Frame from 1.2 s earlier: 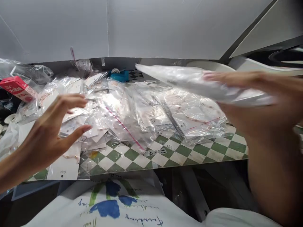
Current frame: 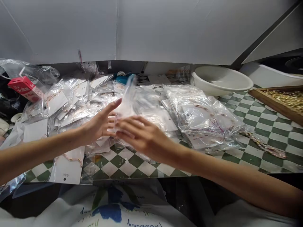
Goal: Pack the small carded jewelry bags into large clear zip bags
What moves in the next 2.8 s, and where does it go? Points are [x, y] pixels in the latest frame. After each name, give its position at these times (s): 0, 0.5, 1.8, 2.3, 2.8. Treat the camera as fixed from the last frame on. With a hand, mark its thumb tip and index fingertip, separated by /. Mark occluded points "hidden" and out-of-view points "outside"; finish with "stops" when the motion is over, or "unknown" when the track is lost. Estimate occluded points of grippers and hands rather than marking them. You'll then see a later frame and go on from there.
empty large clear zip bag with printed text: [130, 104] [125, 112] [164, 109] [146, 86] [136, 123]
left hand: [121, 108]/[131, 113] [114, 110]/[130, 103] [127, 97]/[121, 93] [118, 76]/[119, 78] [138, 84]/[132, 86]
right hand: [122, 133]/[114, 136] [139, 101]/[142, 85] [187, 72]/[182, 85] [192, 92]/[181, 105] [142, 79]/[138, 88]

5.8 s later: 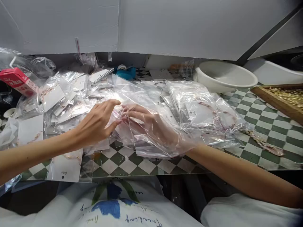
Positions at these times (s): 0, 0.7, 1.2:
empty large clear zip bag with printed text: [149, 123] [119, 99] [119, 100]
left hand: [120, 118]/[122, 106] [94, 86]/[96, 90] [91, 97]/[92, 94]

